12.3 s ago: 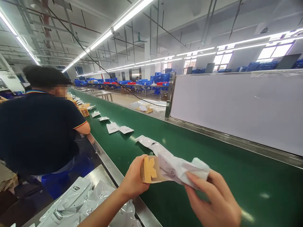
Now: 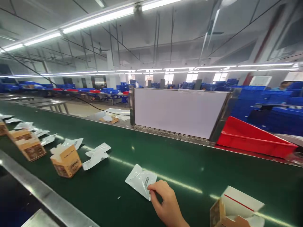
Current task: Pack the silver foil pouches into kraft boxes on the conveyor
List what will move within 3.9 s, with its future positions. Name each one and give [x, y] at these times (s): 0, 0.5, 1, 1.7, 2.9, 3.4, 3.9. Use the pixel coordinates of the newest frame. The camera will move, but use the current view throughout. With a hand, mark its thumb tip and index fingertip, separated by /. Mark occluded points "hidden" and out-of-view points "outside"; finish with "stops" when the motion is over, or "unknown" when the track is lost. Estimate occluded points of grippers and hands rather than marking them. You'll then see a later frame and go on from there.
kraft box: [66, 161] [66, 161] [104, 183] [130, 203] hidden hidden hidden
silver foil pouch: [141, 181] [150, 176] [160, 171] [140, 219] hidden hidden hidden
kraft box: [32, 149] [32, 149] [32, 149] [32, 149] [32, 149] [52, 168] [83, 191]
silver foil pouch: [93, 163] [93, 163] [93, 163] [93, 163] [93, 163] [128, 182] [100, 192]

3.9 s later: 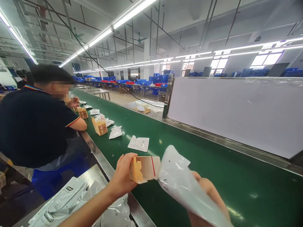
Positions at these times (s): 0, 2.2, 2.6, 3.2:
kraft box: [99, 125] [112, 138] [146, 158] [169, 193]
silver foil pouch: [156, 154] [156, 154] [196, 170] hidden
left hand: [136, 175]/[136, 156] [114, 138]/[109, 134] [133, 169]/[135, 152] [154, 196]/[160, 175]

